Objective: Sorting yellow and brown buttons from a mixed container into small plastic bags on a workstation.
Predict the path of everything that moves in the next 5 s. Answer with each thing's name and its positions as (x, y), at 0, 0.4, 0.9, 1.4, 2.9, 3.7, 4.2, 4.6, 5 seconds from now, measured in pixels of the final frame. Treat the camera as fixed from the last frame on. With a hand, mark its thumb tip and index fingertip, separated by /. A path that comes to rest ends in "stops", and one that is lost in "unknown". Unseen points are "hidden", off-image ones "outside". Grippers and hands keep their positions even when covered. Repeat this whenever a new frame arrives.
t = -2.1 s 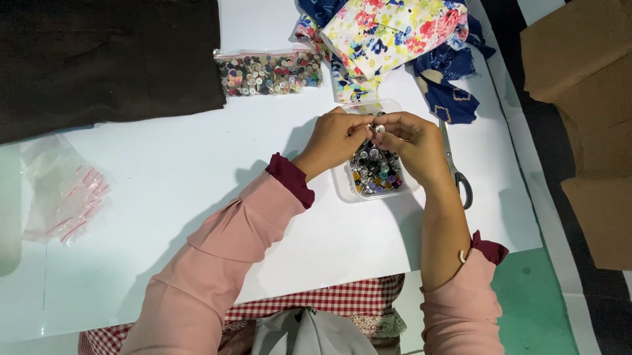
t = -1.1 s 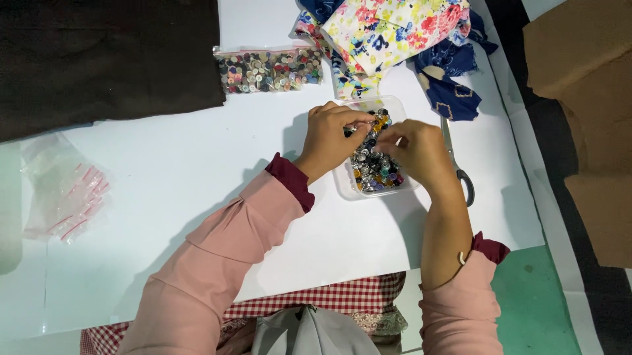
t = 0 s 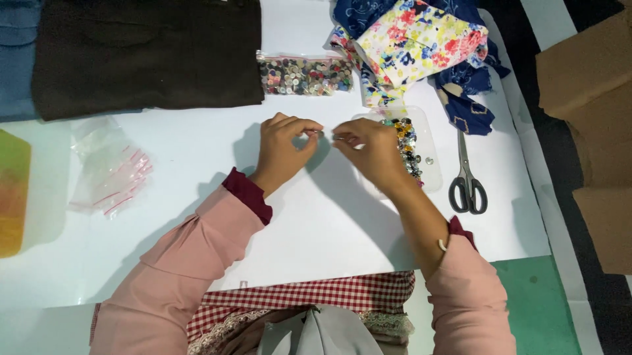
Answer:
shiny silver-backed button: (321, 132) (283, 125) (285, 128) (287, 132) (287, 132) hidden hidden hidden hidden
shiny brownish button: (335, 137) (290, 127) (291, 130) (292, 132) (292, 132) (292, 132) hidden hidden hidden
shiny silver-backed button: hidden hidden hidden hidden hidden (306, 141) (291, 137) stops
left hand: (313, 135)/(321, 131) (276, 129)/(281, 126) (287, 128)/(296, 118) (385, 153)/(390, 149) (407, 136)/(412, 132) (285, 138)/(293, 131) (278, 139)/(282, 135) (278, 138)/(278, 131) (277, 127)/(281, 121)
right hand: (335, 142)/(333, 132) (297, 130)/(292, 126) (316, 128)/(309, 119) (420, 141)/(416, 135) (421, 130)/(417, 127) (312, 145)/(310, 140) (297, 140)/(297, 139) (299, 138)/(298, 135) (336, 126)/(335, 116)

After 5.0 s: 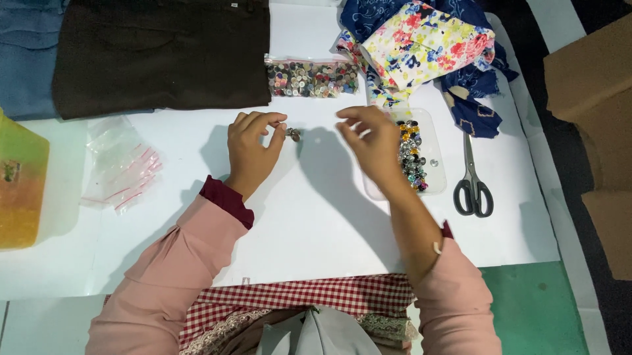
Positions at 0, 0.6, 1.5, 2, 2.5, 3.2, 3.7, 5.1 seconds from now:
left hand: (281, 125)/(285, 120) (394, 157)/(398, 156) (396, 146)/(402, 145) (391, 142)/(407, 137) (405, 143)/(412, 135) (396, 148)/(400, 144) (401, 143)/(407, 141) (401, 148)/(405, 144)
right hand: (339, 125)/(338, 115) (421, 159)/(416, 152) (421, 161)/(417, 155) (420, 144)/(416, 143) (417, 138)/(415, 135) (416, 153)/(414, 144) (414, 154)/(416, 148) (413, 157)/(415, 150)

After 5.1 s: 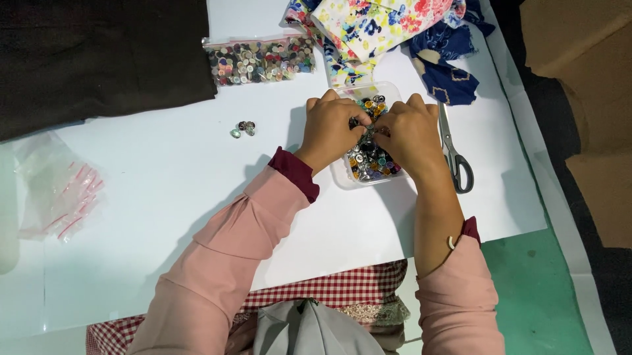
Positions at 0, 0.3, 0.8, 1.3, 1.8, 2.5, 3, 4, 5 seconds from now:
left hand: (362, 130)/(365, 125) (361, 128)/(367, 115) (298, 141)/(299, 132) (228, 142)/(225, 124) (237, 146)/(230, 123) (281, 136)/(285, 125) (356, 116)/(364, 117) (360, 120)/(358, 123) (344, 128)/(342, 133)
right hand: (377, 137)/(378, 129) (381, 124)/(377, 121) (335, 117)/(336, 117) (255, 132)/(257, 129) (255, 138)/(259, 136) (385, 109)/(385, 104) (379, 125)/(371, 114) (380, 121)/(376, 113) (373, 124)/(376, 121)

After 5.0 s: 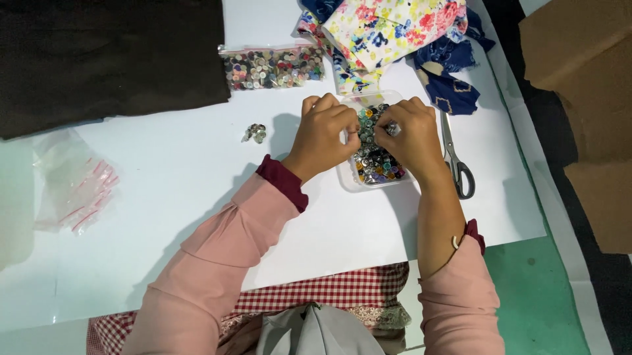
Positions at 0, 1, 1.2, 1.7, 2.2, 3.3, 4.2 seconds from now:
small clear zip bag: hidden hidden hidden hidden (48, 223) (115, 158) (202, 130)
left hand: (349, 131)/(348, 136) (241, 148)/(236, 151) (241, 149)/(236, 151) (154, 158)/(148, 159) (49, 241)/(9, 198) (114, 163)/(115, 159) (219, 138)/(194, 138)
right hand: (377, 128)/(381, 126) (263, 147)/(261, 145) (260, 147)/(259, 144) (214, 148)/(210, 146) (69, 215)/(23, 203) (131, 158)/(95, 107) (211, 136)/(199, 130)

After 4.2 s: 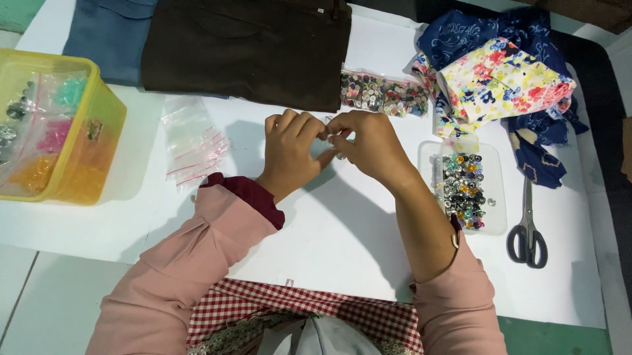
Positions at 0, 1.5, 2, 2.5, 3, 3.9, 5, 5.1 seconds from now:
left hand: (337, 144)/(322, 138) (333, 137)/(318, 114) (336, 139)/(321, 115) stops
right hand: (335, 140)/(326, 132) (350, 164)/(343, 160) (348, 128)/(347, 118) (333, 123)/(331, 108) (355, 153)/(348, 146) (351, 123)/(342, 116) (349, 154)/(343, 149) (348, 153)/(343, 147)

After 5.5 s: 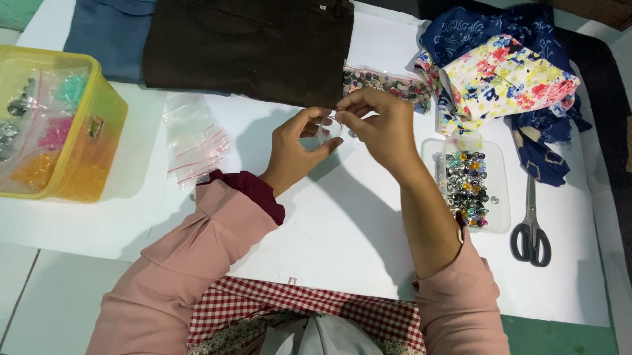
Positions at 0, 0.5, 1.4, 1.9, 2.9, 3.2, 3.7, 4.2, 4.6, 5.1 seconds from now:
small clear zip bag: (329, 129) (329, 129) (328, 128) (327, 130) (284, 145) (169, 172) outside (21, 112) hidden hidden
left hand: (341, 140)/(330, 115) (341, 140)/(329, 115) (340, 140)/(328, 112) (342, 140)/(326, 115) (301, 156)/(297, 148) (184, 178)/(179, 162) outside outside/(7, 126) (14, 88)/(37, 79) (353, 138)/(357, 136)
right hand: (338, 117)/(340, 106) (348, 109)/(346, 100) (347, 114)/(343, 104) (333, 120)/(324, 108) (299, 136)/(297, 111) (181, 167)/(166, 148) (29, 101)/(22, 113) (61, 121)/(62, 124) (136, 94)/(107, 100) (380, 169)/(368, 152)

